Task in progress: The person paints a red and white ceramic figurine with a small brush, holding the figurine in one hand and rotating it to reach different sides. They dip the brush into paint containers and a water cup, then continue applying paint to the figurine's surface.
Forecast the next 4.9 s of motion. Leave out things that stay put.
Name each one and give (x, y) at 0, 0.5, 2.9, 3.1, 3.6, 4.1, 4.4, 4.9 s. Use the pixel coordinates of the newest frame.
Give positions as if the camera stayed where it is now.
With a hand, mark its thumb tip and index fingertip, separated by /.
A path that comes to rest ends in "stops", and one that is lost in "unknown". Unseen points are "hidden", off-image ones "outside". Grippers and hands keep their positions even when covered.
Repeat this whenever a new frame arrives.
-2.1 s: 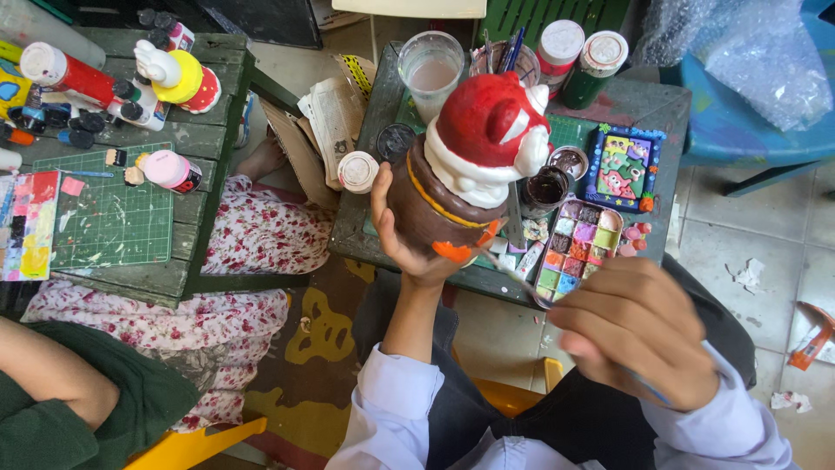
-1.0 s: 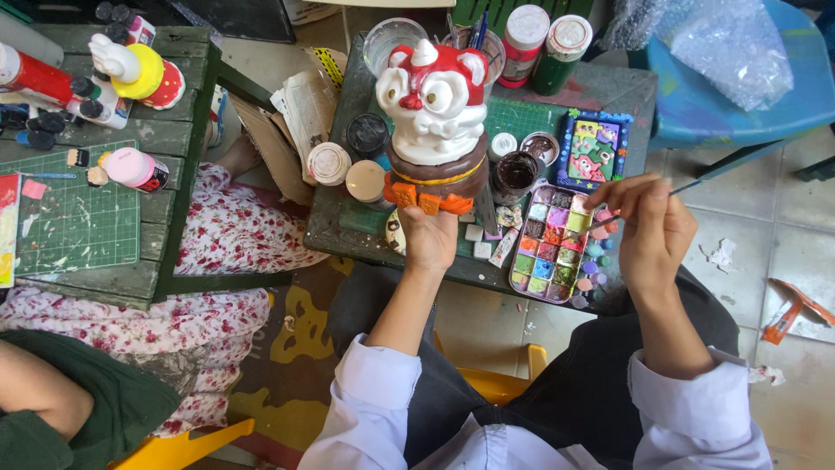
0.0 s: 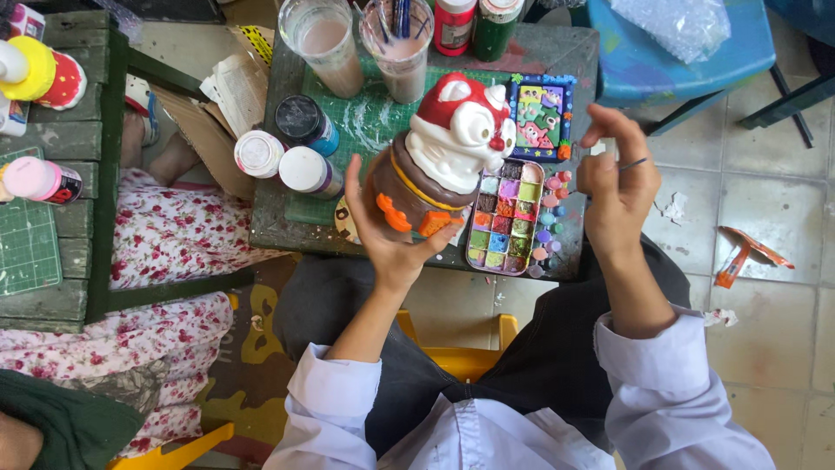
red and white ceramic lion figurine: (440, 157) (463, 174) (300, 115) (301, 112) (316, 107) (304, 108) (290, 108) (284, 108)
thin blue-handled paintbrush: (613, 171) hidden hidden hidden hidden (351, 2) (341, 9) outside
left hand: (455, 225)/(358, 156) (452, 244)/(387, 162) (321, 203)/(258, 158) (323, 201)/(259, 155) (334, 195)/(260, 150) (318, 196)/(257, 146) (304, 192)/(270, 144) (297, 191)/(266, 144)
right hand: (597, 151)/(599, 115) (518, 221)/(560, 93) (305, 15)/(316, 10) (309, 3)/(320, 4) (330, 26)/(330, 11) (320, 11)/(336, 17) (309, 9)/(315, 16) (344, 6)/(365, 24)

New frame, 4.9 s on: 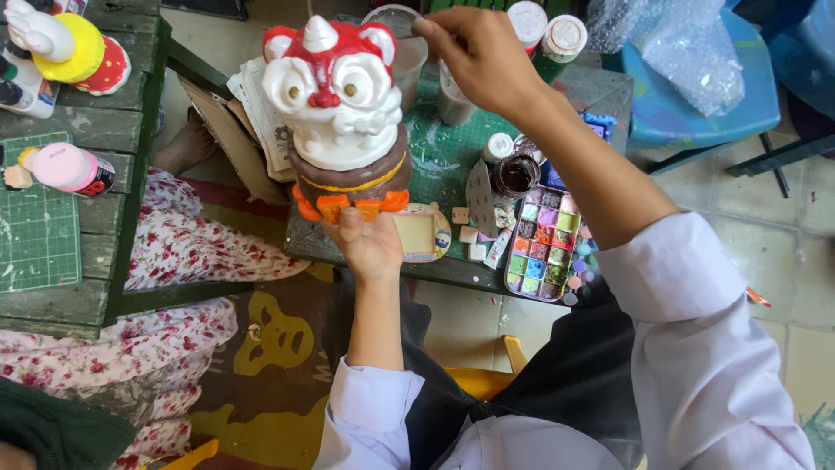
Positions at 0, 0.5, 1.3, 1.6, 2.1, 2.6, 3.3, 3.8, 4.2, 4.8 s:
red and white ceramic lion figurine: (339, 120) (322, 116) (317, 124) (312, 125) (326, 130) (333, 137) (331, 145) (335, 145) (350, 148) (447, 154)
thin blue-handled paintbrush: (415, 20) (474, 125) (535, 233) (529, 236) (533, 234) (532, 240) (533, 242) (537, 242) (544, 204) (574, 61)
left hand: (349, 206)/(309, 153) (323, 201)/(307, 147) (307, 211)/(293, 157) (301, 212)/(293, 157) (304, 218)/(304, 166) (306, 226)/(310, 168) (304, 236)/(308, 174) (305, 237)/(312, 172) (320, 236)/(323, 172) (417, 239)/(381, 150)
right hand: (411, 29)/(423, 46) (465, 76)/(457, 70) (552, 244)/(545, 232) (547, 249)/(543, 236) (548, 247)/(548, 237) (547, 248)/(549, 244) (541, 251)/(545, 242) (547, 249)/(553, 245) (594, 233)/(597, 255) (477, 225)/(547, 41)

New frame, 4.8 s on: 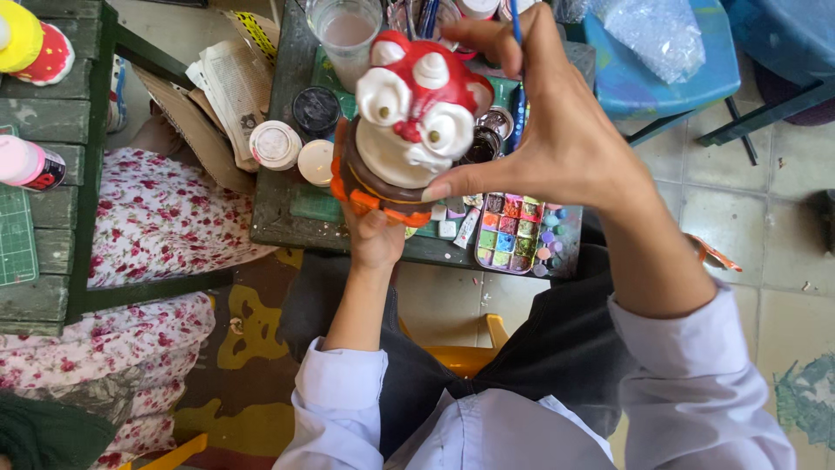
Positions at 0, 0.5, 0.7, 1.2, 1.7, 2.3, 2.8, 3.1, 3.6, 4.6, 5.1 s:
red and white ceramic lion figurine: (407, 128) (423, 143) (421, 160) (434, 121) (394, 111) (384, 124) (387, 115) stops
thin blue-handled paintbrush: (514, 18) (507, 11) (541, 18) (546, 10) (384, 35) (367, 57) (498, 79) (599, 89) (525, 163) (512, 171) (520, 195)
glass jar of brown paint: (480, 148) (480, 148) (480, 148) (480, 148) (480, 148) (480, 148) (480, 148) (480, 148) (480, 148) (471, 157) (482, 181)
left hand: (383, 216)/(346, 130) (406, 229)/(330, 133) (409, 242)/(314, 137) (365, 230)/(285, 133) (284, 178)/(298, 153) (313, 170)/(308, 150) (338, 165)/(370, 173) (460, 174)/(458, 166) (492, 206)/(440, 120) (481, 195)/(423, 118) (486, 223)/(449, 153)
right hand: (435, 194)/outside (457, 194)/(506, 60) (457, 218)/(530, 103) (463, 158)/(534, 59) (399, 145)/(415, 42) (388, 156)/(397, 64) (541, 110)/(542, 126) (634, 116)/(631, 117) (563, 163)/(557, 159) (530, 175)/(538, 177) (540, 205)/(546, 205)

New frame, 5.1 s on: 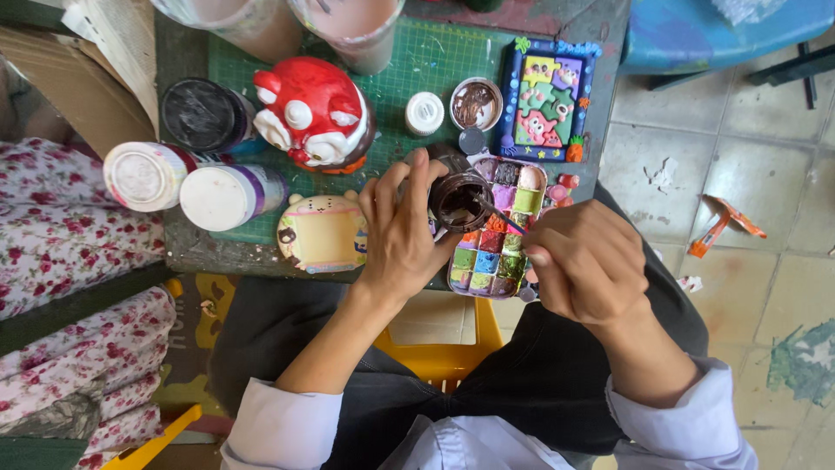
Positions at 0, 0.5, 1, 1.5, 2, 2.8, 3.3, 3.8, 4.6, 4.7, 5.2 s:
thin blue-handled paintbrush: (506, 219) (493, 223) (481, 213) (515, 211) (527, 207) (534, 200) (534, 205) (604, 228) (504, 204) (515, 201) (540, 195)
glass jar of brown paint: (458, 196) (460, 200) (453, 202) (453, 199) (452, 191) (454, 190) (454, 191) (459, 197) (457, 196) (456, 193) (443, 165)
left hand: (469, 224)/(414, 154) (459, 225)/(420, 162) (451, 228)/(408, 162) (454, 221)/(401, 154) (460, 220)/(396, 142) (463, 216)/(407, 143) (465, 220)/(409, 140) (465, 220)/(418, 146) (455, 221)/(414, 150) (458, 218)/(414, 145) (463, 192)/(376, 114)
right hand: (531, 234)/(539, 236) (529, 228)/(532, 233) (515, 209)/(512, 215) (618, 194)/(590, 210) (607, 187)/(584, 200) (587, 176)/(582, 188) (585, 191)/(583, 194) (720, 236)/(694, 228) (574, 188)/(551, 192) (613, 182)/(581, 194) (604, 169)/(581, 184)

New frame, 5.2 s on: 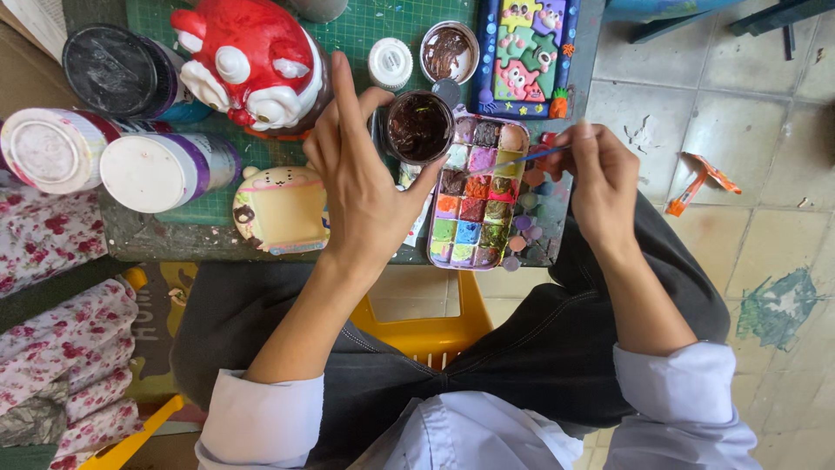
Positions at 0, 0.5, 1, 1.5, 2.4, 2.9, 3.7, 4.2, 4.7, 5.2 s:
thin blue-handled paintbrush: (522, 158) (515, 158) (512, 155) (518, 153) (531, 154) (521, 146) (516, 140) (558, 255) (490, 254) (337, 56)
left hand: (441, 158)/(336, 69) (442, 157)/(339, 75) (443, 154)/(342, 66) (443, 153)/(343, 72) (412, 171)/(326, 107) (470, 7)/outside (304, 154)/(304, 166) (501, 264)/(548, 264) (493, 256)/(523, 272) (379, 142)/(375, 166)
right hand: (588, 127)/(564, 144) (578, 126)/(556, 140) (571, 117)/(549, 142) (576, 115)/(554, 135) (594, 127)/(570, 136) (568, 118)/(547, 133) (572, 97)/(548, 115) (561, 223)/(566, 223) (524, 340)/(547, 309) (462, 85)/outside

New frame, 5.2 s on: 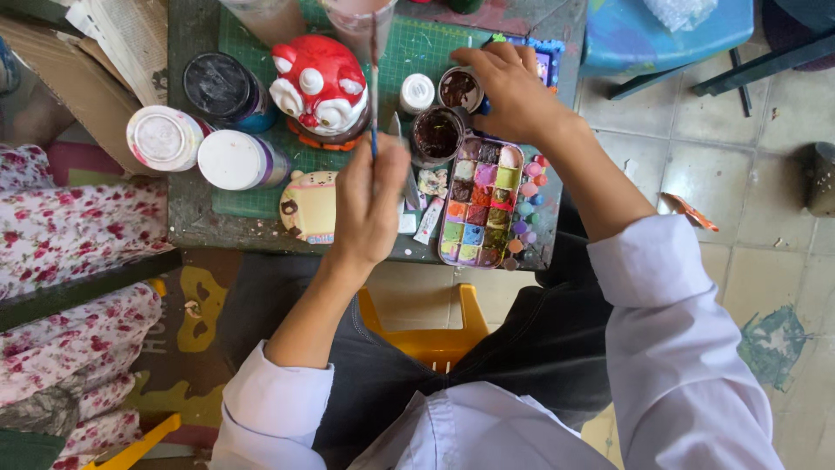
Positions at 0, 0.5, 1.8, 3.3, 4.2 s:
thin blue-handled paintbrush: (374, 85) (395, 77) (385, 64) (381, 68) (387, 135)
round paint-smeared jar lid: (459, 89) (479, 85) (442, 126) (440, 125) (426, 124)
left hand: (403, 152)/(397, 174) (455, 172)/(408, 108) (452, 157)/(404, 121) (462, 151)/(405, 115) (426, 199)/(408, 208)
right hand: (467, 120)/(444, 43) (494, 124)/(466, 37) (433, 153)/(455, 102) (450, 165)/(450, 93) (461, 131)/(450, 90)

